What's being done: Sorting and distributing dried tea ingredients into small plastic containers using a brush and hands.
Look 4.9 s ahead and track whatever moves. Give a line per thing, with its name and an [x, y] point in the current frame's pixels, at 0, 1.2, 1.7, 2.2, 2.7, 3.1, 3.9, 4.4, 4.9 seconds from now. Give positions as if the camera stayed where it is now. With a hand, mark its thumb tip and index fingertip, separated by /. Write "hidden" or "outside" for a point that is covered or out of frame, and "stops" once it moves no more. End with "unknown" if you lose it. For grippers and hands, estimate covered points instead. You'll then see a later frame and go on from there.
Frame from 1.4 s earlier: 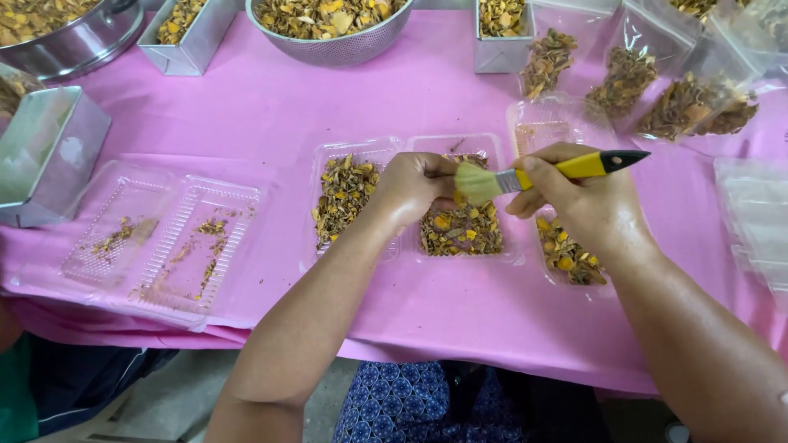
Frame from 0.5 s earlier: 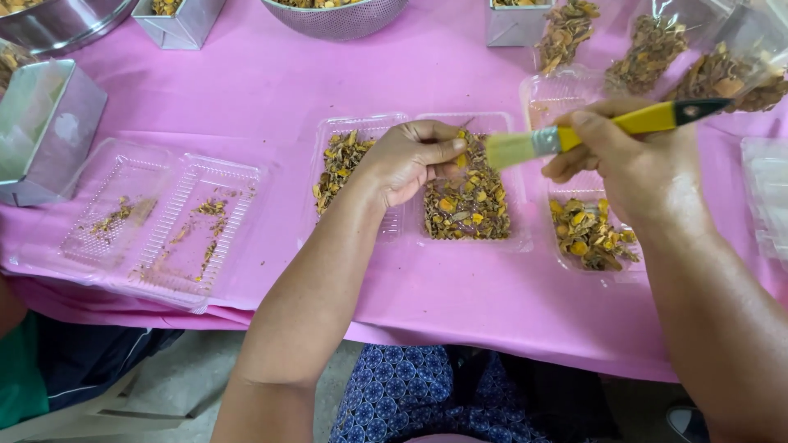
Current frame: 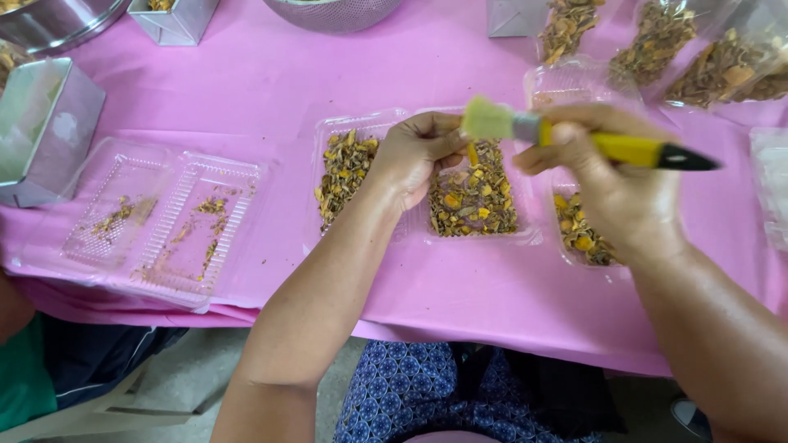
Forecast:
yellow-handled paintbrush: [585, 139] [660, 78] [648, 76] [631, 99] [625, 103] [607, 131] [604, 134] [628, 142] [543, 147]
dried yellow herb slice: [472, 150] [506, 156] hidden hidden hidden hidden hidden hidden hidden
dried yellow herb slice: hidden hidden hidden hidden hidden [481, 159] [488, 147] [493, 140] [507, 152]
left hand: [466, 139]/[469, 125] [508, 145]/[515, 142] [587, 210]/[616, 201] [475, 235]/[489, 213] [462, 181]/[488, 158] [454, 169]/[485, 122] [483, 144]/[474, 85] [485, 140]/[468, 72] [504, 153]/[499, 85]
right hand: [553, 129]/[542, 118] [684, 50]/[662, 65] [697, 59]/[647, 73] [624, 69]/[622, 99] [613, 79]/[613, 97] [563, 123]/[555, 129] [569, 126]/[553, 140] [585, 130]/[570, 138] [533, 158]/[515, 146]

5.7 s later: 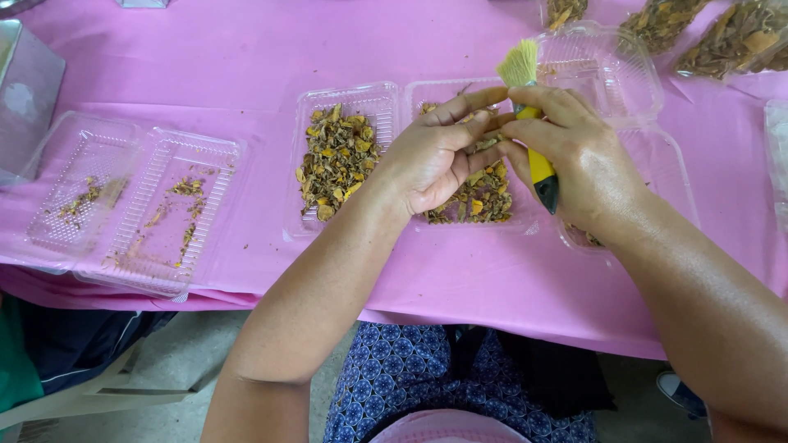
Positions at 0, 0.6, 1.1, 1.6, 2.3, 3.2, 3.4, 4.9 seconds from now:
yellow-handled paintbrush: [533, 129] [553, 117] [616, 110] hidden hidden [563, 133] [582, 136] [670, 48]
dried yellow herb slice: [495, 126] [499, 123] [471, 101] [527, 119] hidden hidden hidden hidden
dried yellow herb slice: hidden hidden hidden hidden hidden [452, 119] [447, 122] [547, 143]
left hand: [487, 117]/[503, 91] [497, 131]/[499, 120] [468, 105]/[458, 67] [521, 121]/[531, 100] [500, 170]/[510, 177] [450, 122]/[457, 123] [450, 117]/[453, 118] [544, 145]/[556, 144]
right hand: [509, 142]/[501, 134] [525, 131]/[526, 100] [577, 85]/[561, 69] [731, 36]/[662, 64] [670, 38]/[633, 75] [536, 121]/[524, 132] [543, 129]/[525, 116] [709, 32]/[664, 41]

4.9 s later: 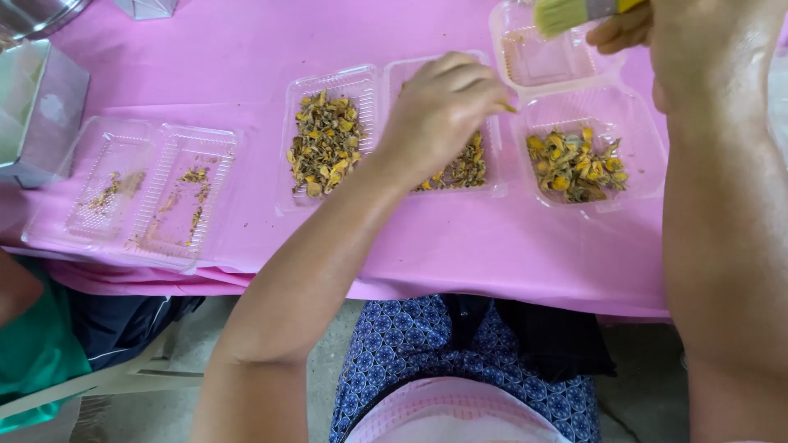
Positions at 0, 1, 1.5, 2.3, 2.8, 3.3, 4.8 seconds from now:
yellow-handled paintbrush: [628, 2] [623, 7] [619, 14] [564, 59] [541, 74] [520, 86] [622, 34]
left hand: [504, 108]/[514, 105] [436, 149]/[448, 156] [456, 145]/[472, 151] [441, 94]/[443, 76] [431, 96]/[437, 63] [433, 89]/[428, 55] [440, 86]/[434, 53]
right hand: outside outside/[606, 28] outside/[600, 5] [527, 38]/[514, 56] [505, 54]/[498, 65] [486, 68]/[472, 68] outside/[558, 21]

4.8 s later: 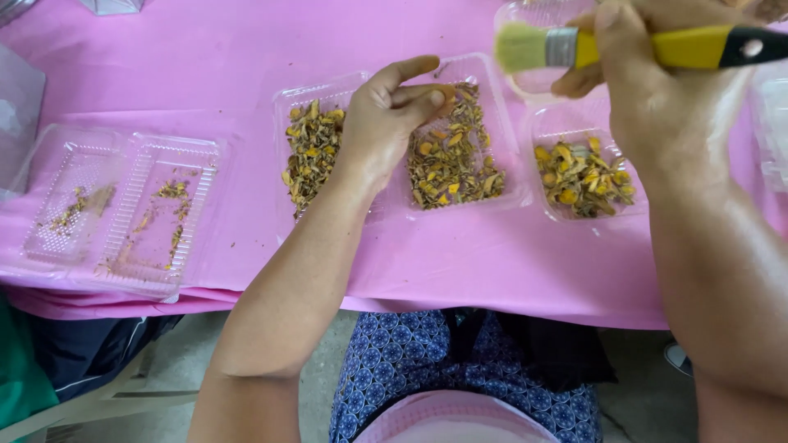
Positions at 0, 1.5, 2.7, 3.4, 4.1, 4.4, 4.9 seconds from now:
yellow-handled paintbrush: [646, 49] [638, 26] [637, 29] [639, 28] [571, 83] [588, 80] [556, 99]
left hand: [442, 99]/[434, 62] [420, 199]/[423, 208] [406, 185]/[468, 160] [383, 170]/[448, 163] [436, 119]/[437, 53] [433, 123]/[435, 47] [428, 128]/[427, 32]
right hand: outside/[574, 33] outside/[636, 40] outside/[611, 35] [621, 13]/[618, 48] [534, 63]/[519, 68] [548, 51]/[532, 64] [512, 83]/[500, 89]

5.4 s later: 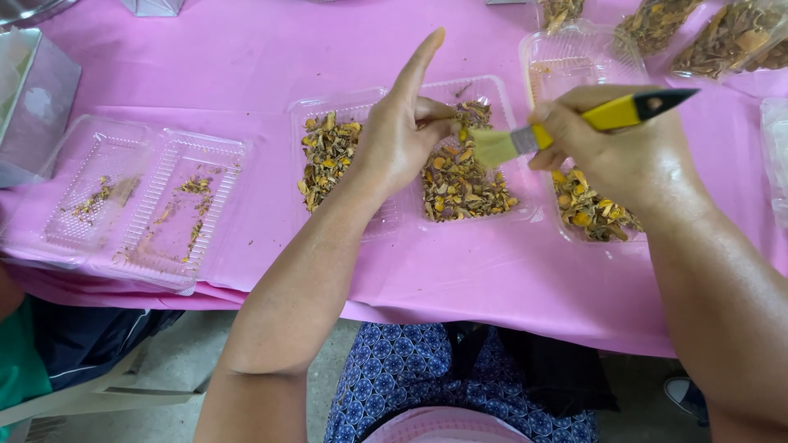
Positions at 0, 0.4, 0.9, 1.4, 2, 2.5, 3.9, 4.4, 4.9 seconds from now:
yellow-handled paintbrush: [581, 122] [592, 113] [600, 104] [573, 120] [549, 134] [530, 142] [607, 67] [583, 55] [573, 61]
dried yellow herb slice: [463, 127] [460, 120] [464, 123] [457, 126] [495, 147] [494, 133] [459, 103] hidden hidden
left hand: [455, 131]/[432, 33] [456, 125]/[441, 49] [460, 129]/[449, 63] [455, 128]/[449, 61] [488, 117]/[514, 96] [487, 144]/[491, 122] [455, 112]/[460, 99] [554, 173]/[602, 173] [438, 252]/[486, 242]
right hand: [539, 107]/[534, 127] [554, 93]/[539, 102] [560, 79]/[544, 82] [536, 101]/[531, 123] [500, 137]/[499, 124] [504, 136]/[498, 126] [622, 61]/[588, 61] [664, 41]/[619, 45] [645, 38]/[615, 47]

